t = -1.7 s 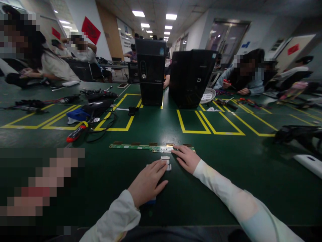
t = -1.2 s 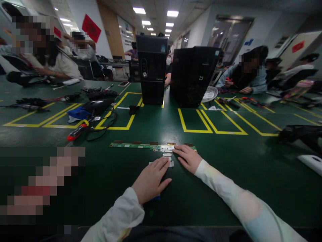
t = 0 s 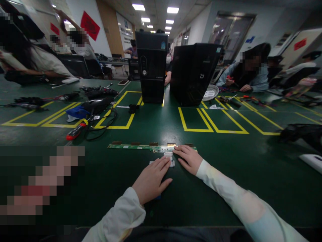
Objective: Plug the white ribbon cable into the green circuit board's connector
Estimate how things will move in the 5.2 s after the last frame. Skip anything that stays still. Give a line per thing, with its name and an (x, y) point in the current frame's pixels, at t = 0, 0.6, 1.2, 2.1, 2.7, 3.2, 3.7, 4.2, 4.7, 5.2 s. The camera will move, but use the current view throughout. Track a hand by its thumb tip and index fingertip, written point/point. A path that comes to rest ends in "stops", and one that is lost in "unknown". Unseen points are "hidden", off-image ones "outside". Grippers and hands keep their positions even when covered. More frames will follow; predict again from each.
white ribbon cable: (157, 167) (157, 168) (157, 167) (157, 169) (157, 169) (158, 169) (191, 174) (232, 162) (243, 154) (252, 147)
long green circuit board: (152, 147) (153, 148) (153, 149) (153, 151) (154, 149) (154, 150) (191, 153) (238, 152) (254, 149) (267, 146)
left hand: (172, 180)/(172, 162) (170, 174)/(172, 160) (169, 170)/(173, 159) (158, 177)/(164, 162) (138, 180)/(142, 166) stops
right hand: (179, 159)/(172, 152) (179, 160)/(172, 152) (180, 161)/(172, 152) (179, 160)/(172, 152) (178, 160)/(172, 151) (173, 172)/(166, 159) (211, 182)/(202, 166) (250, 179)/(245, 166) unknown

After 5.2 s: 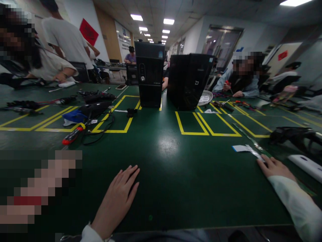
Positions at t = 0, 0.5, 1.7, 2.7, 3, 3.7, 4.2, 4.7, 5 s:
white ribbon cable: (246, 149) (246, 147) (199, 161) (154, 174) (153, 178) (150, 181) stops
long green circuit board: (259, 148) (260, 148) (263, 151) (263, 151) (263, 151) (263, 151) (262, 149) (245, 146) (228, 146)
right hand: (259, 158)/(263, 156) (257, 157)/(263, 155) (208, 161)/(204, 157) (164, 179)/(159, 166) (163, 183)/(158, 170) (194, 149)/(193, 141) (252, 148)/(260, 150) (244, 150)/(247, 148) (230, 152)/(228, 148)

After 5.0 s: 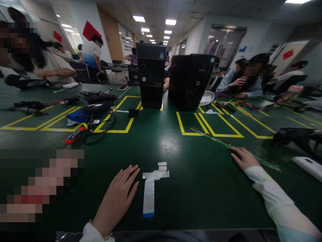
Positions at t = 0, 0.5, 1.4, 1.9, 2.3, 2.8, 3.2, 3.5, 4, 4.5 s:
long green circuit board: (229, 147) (206, 150) (174, 154) (159, 155) (156, 155) (156, 155) (156, 156) (156, 157) (152, 157) (152, 156)
left hand: (137, 183)/(140, 169) (137, 183)/(140, 169) (137, 183)/(140, 169) (137, 183)/(140, 169) (137, 183)/(140, 169) (137, 183)/(141, 169) (146, 184)/(149, 171) (165, 183)/(168, 170) (173, 185)/(172, 170) (173, 183)/(172, 169)
right hand: (232, 153)/(230, 149) (214, 159)/(208, 153) (184, 165)/(179, 157) (165, 169)/(163, 158) (159, 171)/(159, 157) (173, 164)/(170, 153) (178, 168)/(174, 157) (177, 169)/(172, 158) (176, 166)/(173, 157) (177, 167)/(173, 157)

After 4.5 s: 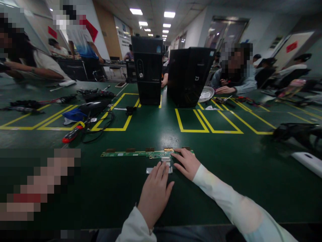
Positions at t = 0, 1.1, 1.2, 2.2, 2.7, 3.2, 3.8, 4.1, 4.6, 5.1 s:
white ribbon cable: (154, 176) (153, 176) (153, 176) (153, 175) (153, 175) (153, 175) (153, 175) (154, 175) (154, 174) (174, 166)
long green circuit board: (148, 154) (148, 154) (148, 154) (148, 154) (149, 153) (149, 154) (149, 154) (147, 154) (145, 155) (172, 150)
left hand: (171, 181)/(170, 167) (170, 179)/(169, 167) (170, 179)/(169, 167) (168, 177)/(168, 165) (166, 176)/(168, 164) (170, 176)/(169, 164) (121, 189)/(119, 174) (119, 188)/(118, 174) stops
right hand: (175, 164)/(171, 154) (174, 165)/(171, 154) (174, 165)/(171, 154) (174, 167)/(171, 155) (174, 170)/(171, 155) (174, 166)/(171, 155) (173, 168)/(166, 161) (170, 172)/(164, 163) (170, 174)/(163, 162) (192, 173)/(186, 160)

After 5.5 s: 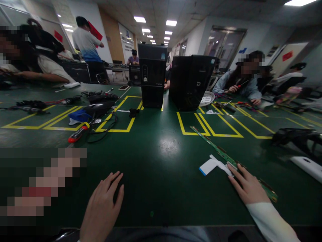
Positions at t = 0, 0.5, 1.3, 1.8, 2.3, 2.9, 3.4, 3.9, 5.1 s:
white ribbon cable: (213, 163) (235, 158) (255, 158) (255, 162) (201, 164) (136, 181) stops
long green circuit board: (223, 155) (253, 158) (265, 150) (263, 150) (263, 150) (263, 150) (263, 150) (263, 150) (217, 148)
right hand: (231, 176)/(229, 165) (250, 171)/(255, 167) (268, 166)/(273, 166) (264, 170)/(267, 167) (212, 175)/(210, 166) (147, 199)/(145, 179) (172, 184)/(170, 167) unknown

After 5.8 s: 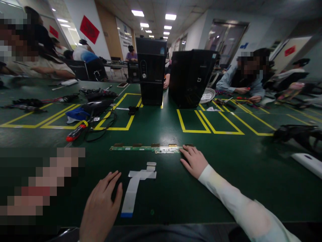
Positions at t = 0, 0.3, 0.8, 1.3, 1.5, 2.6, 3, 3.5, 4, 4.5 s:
white ribbon cable: (135, 179) (135, 179) (135, 179) (135, 179) (136, 178) (154, 169) stops
left hand: (121, 186)/(120, 174) (121, 186)/(120, 174) (121, 186)/(119, 174) (137, 185)/(141, 171) (153, 183)/(157, 170) (174, 176)/(170, 161) stops
right hand: (183, 158)/(181, 150) (176, 160)/(175, 150) (176, 161)/(171, 154) (176, 158)/(171, 153) (176, 160)/(172, 154) (177, 161)/(171, 153) stops

